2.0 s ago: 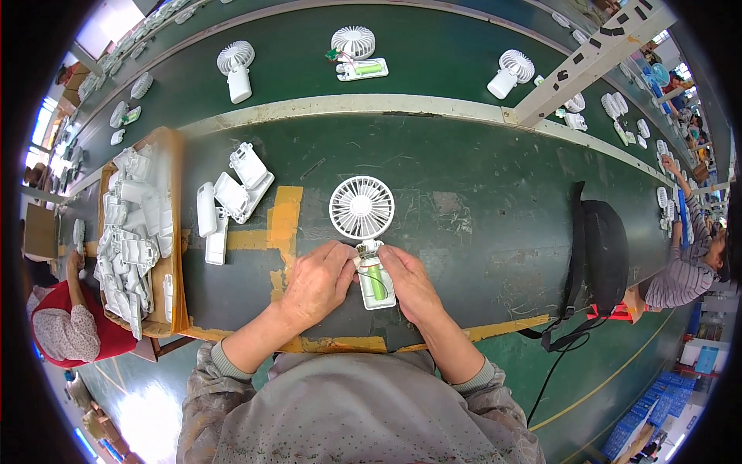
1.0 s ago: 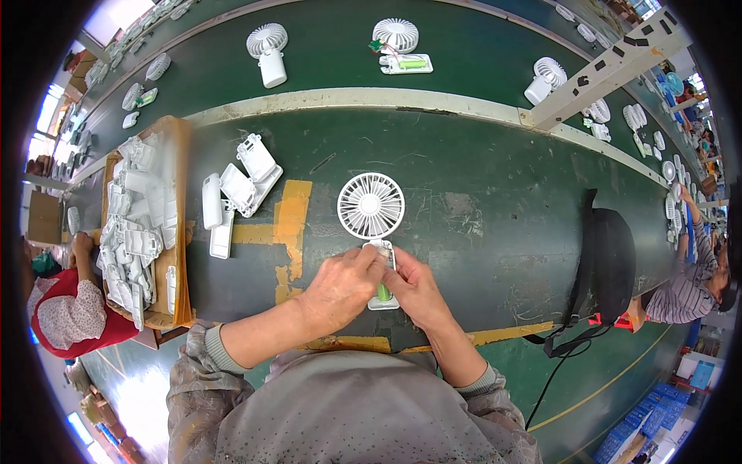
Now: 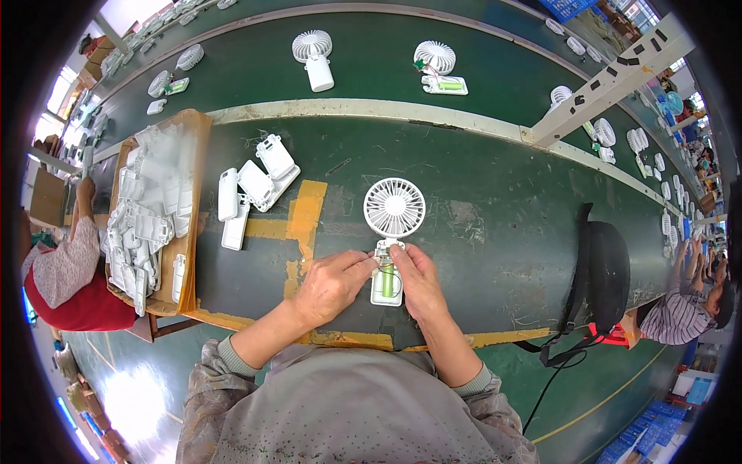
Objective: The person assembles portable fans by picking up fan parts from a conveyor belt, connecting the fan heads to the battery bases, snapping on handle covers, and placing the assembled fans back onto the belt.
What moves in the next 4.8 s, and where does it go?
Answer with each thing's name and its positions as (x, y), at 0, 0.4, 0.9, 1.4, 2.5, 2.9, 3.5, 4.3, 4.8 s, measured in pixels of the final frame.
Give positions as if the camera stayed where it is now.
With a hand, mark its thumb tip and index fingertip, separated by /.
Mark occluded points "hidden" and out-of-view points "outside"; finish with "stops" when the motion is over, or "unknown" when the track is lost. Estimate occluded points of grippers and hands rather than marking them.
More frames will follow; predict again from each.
white plastic handle cover: (275, 157) (275, 157) (275, 154) (290, 162) (341, 245) (341, 245) (341, 245) (357, 262) (374, 267)
left hand: (368, 273)/(374, 263) (369, 269)/(370, 264) (302, 191)/(295, 169) (287, 186)/(278, 165) (383, 283)/(388, 271) (366, 278)/(362, 271) (366, 289)/(372, 275) (356, 289)/(338, 249) (371, 296)/(357, 254)
right hand: (395, 246)/(382, 248) (393, 245)/(381, 249) (398, 248)/(387, 247) (394, 246)/(384, 246) (391, 246)/(382, 245) (393, 244)/(380, 245) (393, 243)/(381, 245) (398, 250)/(381, 242) (389, 269)/(374, 239)

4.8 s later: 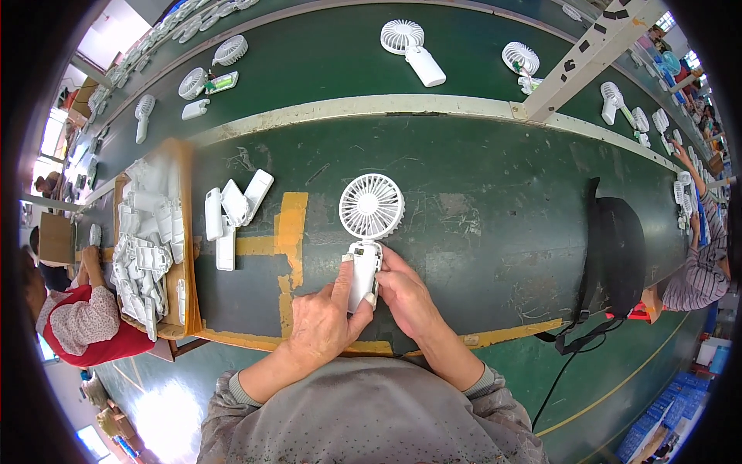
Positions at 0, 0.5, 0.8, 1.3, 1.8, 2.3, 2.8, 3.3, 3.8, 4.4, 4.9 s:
white handheld fan: (369, 238) (366, 238) (364, 240) (378, 246) (380, 232) (360, 56) (388, 49) stops
white handheld fan: (194, 90) (194, 90) (194, 90) (194, 90) (194, 90) (194, 90) (232, 70) (266, 118) (376, 228) (349, 226) (340, 272)
white plastic handle cover: (362, 275) (361, 275) (363, 277) (365, 284) (365, 271) (356, 71) (375, 67) stops
left hand: (364, 303)/(344, 263) (365, 307)/(346, 262) (368, 309)/(350, 265) (372, 302)/(365, 296) (370, 285)/(369, 279) (362, 93)/(348, 68) (259, 100)/(254, 80) (270, 146)/(283, 134) (357, 307)/(353, 265) (354, 203)/(338, 177) (334, 275)/(327, 214)
right hand: (378, 276)/(362, 245) (374, 278)/(362, 245) (366, 268)/(362, 246) (378, 272)/(369, 249) (379, 255)/(373, 232) (378, 246)/(368, 236) unknown

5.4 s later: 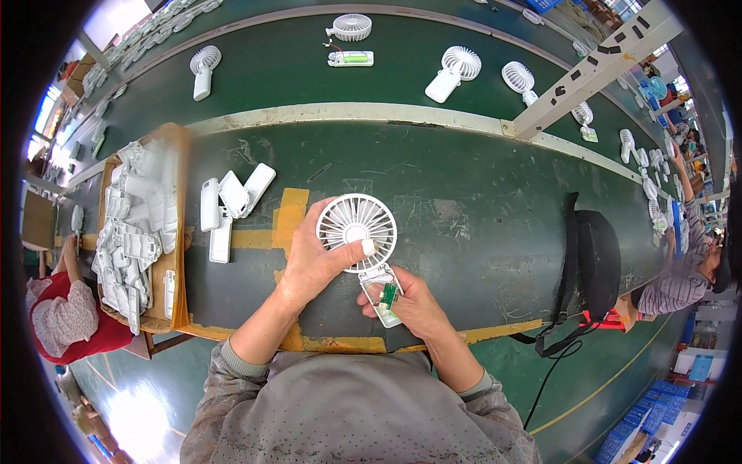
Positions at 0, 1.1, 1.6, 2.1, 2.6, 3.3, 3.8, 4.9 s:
white handheld fan: (365, 255) (369, 244) (370, 244) (370, 242) (370, 241) (367, 241) stops
left hand: (372, 246)/(348, 205) (368, 272)/(370, 255) (356, 271)/(359, 256) (350, 269)/(351, 263) (350, 268)/(350, 262) (351, 277)/(363, 260) (356, 286)/(370, 264) (362, 289)/(363, 280)
right hand: (371, 284)/(365, 280) (373, 258)/(366, 255) (373, 256)/(365, 260) (388, 245)/(365, 253) (383, 253)/(365, 254) (380, 258)/(366, 256) (368, 276)/(362, 257) (379, 255)/(368, 255)

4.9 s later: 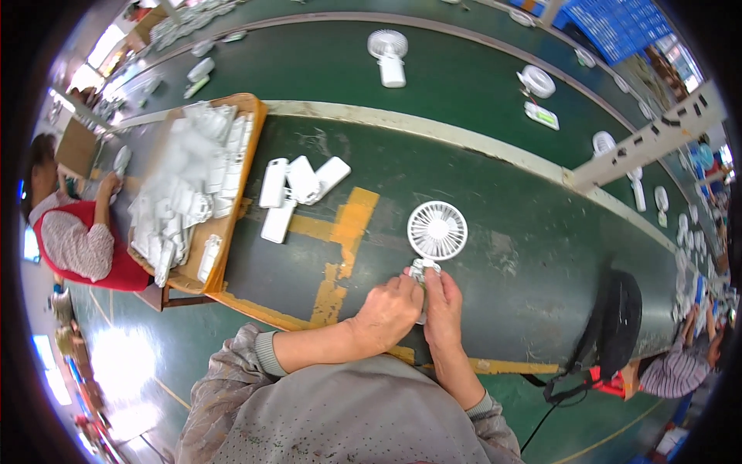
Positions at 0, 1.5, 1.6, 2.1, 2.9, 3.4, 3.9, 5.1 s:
white handheld fan: (431, 256) (436, 253) (437, 253) (445, 250) (440, 249) (461, 259) (505, 211) (454, 62)
white handheld fan: (538, 95) (538, 95) (538, 95) (538, 95) (538, 95) (538, 95) (538, 95) (590, 127)
white plastic handle cover: (303, 179) (373, 267) (374, 266) (417, 279) (420, 280) (430, 291) (459, 234) (443, 76)
left hand: (406, 299)/(410, 291) (363, 292)/(351, 260) (363, 291)/(350, 261) (402, 306)/(393, 262) (401, 307)/(390, 273) (413, 309)/(404, 297) (417, 244)/(419, 245) (371, 94)/(365, 72)
right hand: (429, 271)/(417, 268) (428, 265)/(415, 259) (428, 265)/(415, 260) (422, 284)/(413, 255) (411, 275)/(410, 257) (428, 288)/(427, 261) (466, 246)/(460, 232) (585, 155)/(591, 156)

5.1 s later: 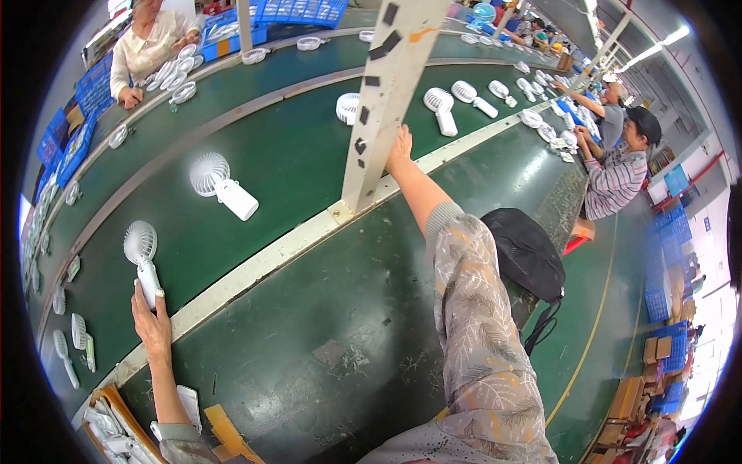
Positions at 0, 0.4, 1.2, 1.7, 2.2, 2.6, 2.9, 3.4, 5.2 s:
white handheld fan: (144, 260) (146, 332) stops
white handheld fan: (351, 111) (410, 186) (329, 435) (302, 461) outside outside outside outside (280, 454)
white plastic handle cover: (150, 283) (161, 367) stops
left hand: (154, 296)/(135, 280) (182, 312)/(161, 291) (311, 401)/(290, 364) (280, 430)/(253, 404) (221, 458)/(224, 422) (263, 443)/(255, 414) (264, 436)/(257, 406) (269, 436)/(265, 408) (292, 436)/(291, 434)
right hand: (372, 138)/(380, 131) (400, 177)/(395, 191) (307, 450)/(296, 426) (338, 447)/(334, 430) (322, 433)/(316, 434) (311, 431)/(308, 427) (311, 438)/(306, 431) (309, 441)/(304, 434) (312, 405)/(301, 413)

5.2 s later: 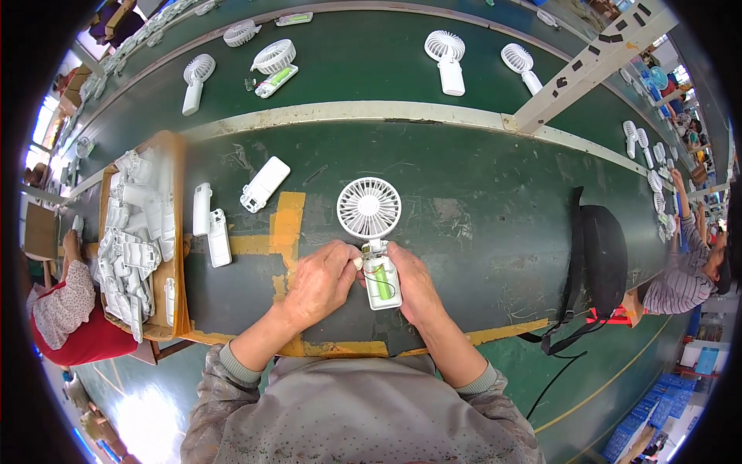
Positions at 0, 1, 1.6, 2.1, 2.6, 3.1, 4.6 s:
white plastic handle cover: (265, 183) (265, 183) (265, 183) (265, 183) (265, 183) (265, 183) (319, 257)
left hand: (350, 263)/(353, 259) (353, 274)/(366, 254) (359, 280)/(375, 258) (357, 266)/(372, 244) (357, 273)/(357, 270) (359, 297)/(358, 287) (322, 284)/(295, 256)
right hand: (392, 244)/(369, 250) (385, 253)/(368, 249) (371, 273)/(367, 249) (376, 249)/(364, 252) (379, 248)/(367, 246) (376, 248)/(365, 245) (385, 261)/(364, 243)

